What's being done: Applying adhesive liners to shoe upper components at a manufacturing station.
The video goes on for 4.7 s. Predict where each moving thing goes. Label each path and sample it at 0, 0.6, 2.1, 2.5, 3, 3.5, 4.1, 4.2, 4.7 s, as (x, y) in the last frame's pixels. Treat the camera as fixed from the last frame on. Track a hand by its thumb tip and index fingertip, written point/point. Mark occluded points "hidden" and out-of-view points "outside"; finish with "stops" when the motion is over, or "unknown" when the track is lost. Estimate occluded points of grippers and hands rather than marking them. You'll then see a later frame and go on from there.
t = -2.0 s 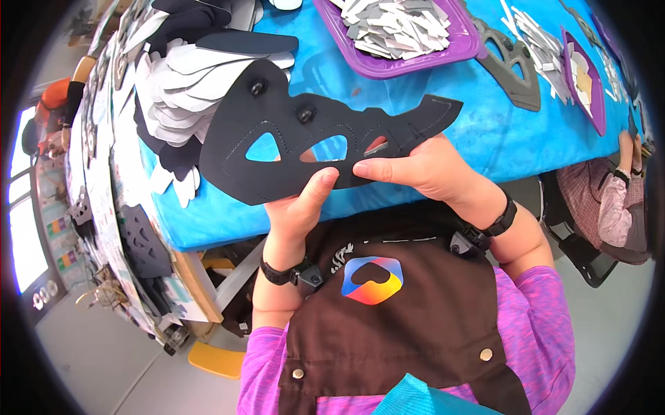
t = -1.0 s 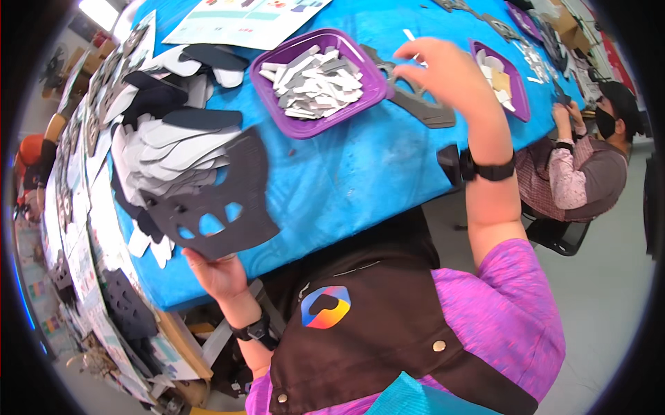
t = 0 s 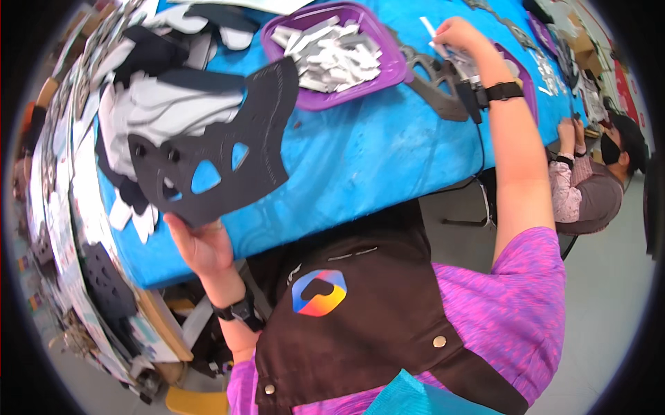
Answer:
dark shoe upper panel with cutouts: (213, 163) (231, 153) (213, 156) (232, 155) (301, 181) (302, 174) stops
narrow white adhesive strip: (431, 31) outside (263, 195) (295, 186) (310, 178) stops
left hand: (163, 222)/(170, 195) (164, 221)/(179, 200) (159, 219)/(174, 205) (165, 225)/(178, 210) (253, 235)/(246, 223) (254, 203)/(250, 210) stops
right hand: (435, 43)/(436, 36) (446, 13)/(452, 12) (305, 215)/(283, 199) (335, 224)/(312, 186) (353, 190)/(349, 189) (344, 169)/(354, 174) stops

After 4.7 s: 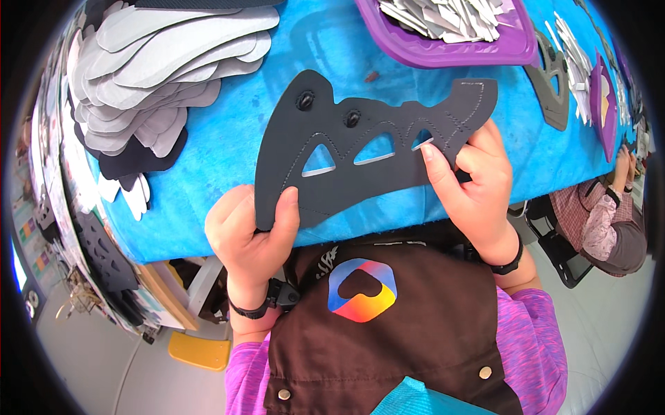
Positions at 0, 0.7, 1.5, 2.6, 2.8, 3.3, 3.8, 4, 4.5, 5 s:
left hand: (289, 186)/(282, 200) (291, 187)/(283, 202) (296, 197)/(287, 206) (296, 192)/(287, 206) (296, 195)/(287, 207) (309, 205)/(289, 209) (342, 224)/(314, 192) (343, 222)/(315, 184) (305, 205)/(299, 199) (300, 203)/(292, 213)
right hand: (423, 152)/(436, 161) (421, 153)/(441, 166) (425, 153)/(457, 176) (413, 192)/(383, 172) (404, 192)/(362, 172) (407, 187)/(362, 170) (375, 206)/(375, 167) (376, 206)/(379, 168) (379, 211)/(374, 174) (382, 205)/(363, 185)

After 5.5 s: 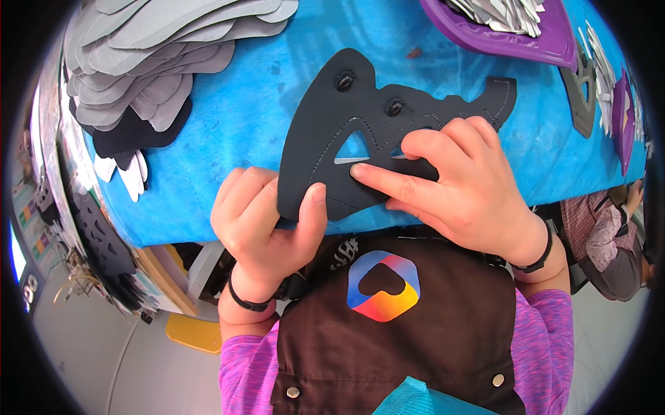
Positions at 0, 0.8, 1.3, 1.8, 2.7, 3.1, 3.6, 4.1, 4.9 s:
dark shoe upper panel with cutouts: (390, 140) (385, 129) (395, 131) (303, 156) (353, 148) (343, 142) stops
narrow white adhesive strip: (397, 157) (397, 157) (411, 150) (217, 255) (338, 172) (337, 174) (337, 174) hidden hidden
oblong black and white fabric liner: hidden hidden hidden outside outside outside outside (281, 223) (342, 151)
left hand: (313, 183)/(302, 191) (312, 165)/(285, 184) (313, 158)/(281, 180) (358, 277)/(371, 312) (281, 242)/(249, 273) (113, 39)/(98, 50) outside (288, 348)/(286, 183) (278, 156)/(258, 185)
right hand: (404, 199)/(368, 175) (384, 208)/(344, 171) (461, 187)/(455, 154) (509, 321)/(367, 250) (447, 105)/(450, 104) (452, 102)/(460, 97) (451, 99)/(458, 96) (427, 246)/(416, 212) (421, 154)/(441, 168)

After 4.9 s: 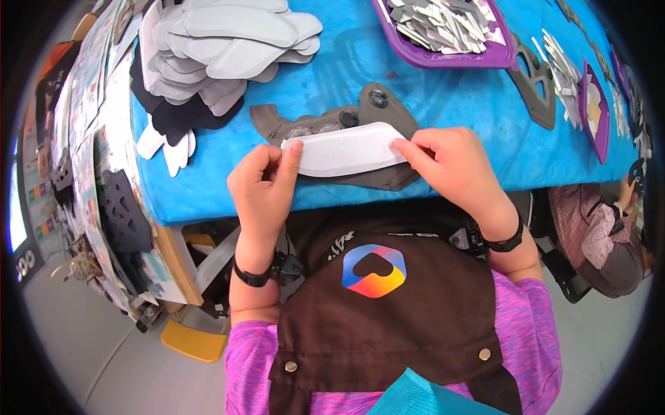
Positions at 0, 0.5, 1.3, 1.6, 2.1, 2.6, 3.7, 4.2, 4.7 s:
left hand: (299, 144)/(281, 167) (301, 137)/(280, 159) (302, 137)/(275, 135) (299, 157)/(278, 129) (295, 165)/(281, 134) (295, 164)/(281, 137) (293, 166)/(278, 138) (291, 167)/(277, 137) (284, 166)/(271, 136)
right hand: (399, 145)/(418, 160) (396, 145)/(421, 160) (396, 170)/(367, 142) (357, 173)/(312, 148) (411, 195)/(383, 149) (348, 205)/(299, 142) (374, 219)/(337, 156) (376, 226)/(353, 162) (391, 218)/(372, 164)

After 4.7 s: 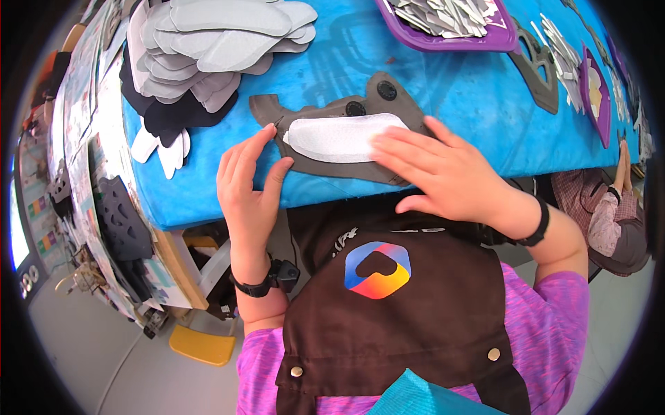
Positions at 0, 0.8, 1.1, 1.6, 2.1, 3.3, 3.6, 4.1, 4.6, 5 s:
dark shoe upper panel with cutouts: (348, 132) (348, 132) (348, 132) (348, 132) (348, 132) (118, 198) (125, 211) (116, 223) stops
oblong black and white fabric liner: (348, 138) (348, 138) (348, 138) (348, 138) (348, 138) (132, 186) (135, 197) hidden hidden hidden
left hand: (284, 160)/(269, 130) (286, 161)/(273, 131) (285, 160)/(270, 131) (286, 159)/(271, 132) (346, 166)/(337, 109) (143, 165)/(123, 155) (136, 180)/(135, 170) (129, 221)/(137, 187) (126, 204)/(130, 175) (221, 139)/(213, 129)
right hand: (399, 209)/(377, 154) (394, 204)/(376, 137) (395, 206)/(373, 139) (351, 202)/(306, 139) (452, 176)/(450, 126) (457, 114)/(451, 105) (456, 112)/(451, 105) (455, 109)/(451, 102) (453, 122)/(452, 110) outside

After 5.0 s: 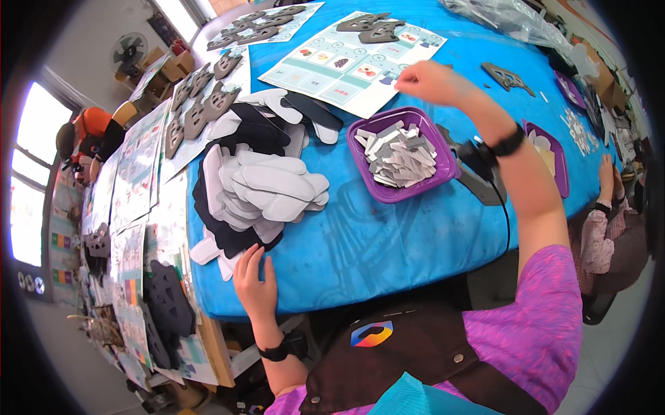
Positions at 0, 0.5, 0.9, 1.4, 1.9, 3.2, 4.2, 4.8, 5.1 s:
printed board with two shoe panels: (355, 60) (352, 57) (384, 57) (427, 67) (477, 77) (553, 88) (542, 88) (522, 104) (476, 161)
printed board with six shoe panels: (206, 104) (206, 104) (206, 104) (205, 103) (179, 116) hidden (379, 93) hidden hidden
left hand: (268, 260)/(263, 252) (267, 257)/(262, 251) (225, 247)/(218, 238) (191, 151)/(201, 154) (169, 168)/(170, 169) (349, 63)/(348, 58) (367, 57)/(364, 53) (370, 25)/(371, 34) (359, 28)/(364, 41)
right hand: (401, 91)/(408, 89) (397, 64)/(398, 63) (437, 69)/(433, 65) (502, 99)/(493, 89) (573, 131)/(561, 119) (637, 151)/(620, 138) (636, 164)/(621, 151) (605, 148)/(593, 134) (580, 151)/(564, 136)

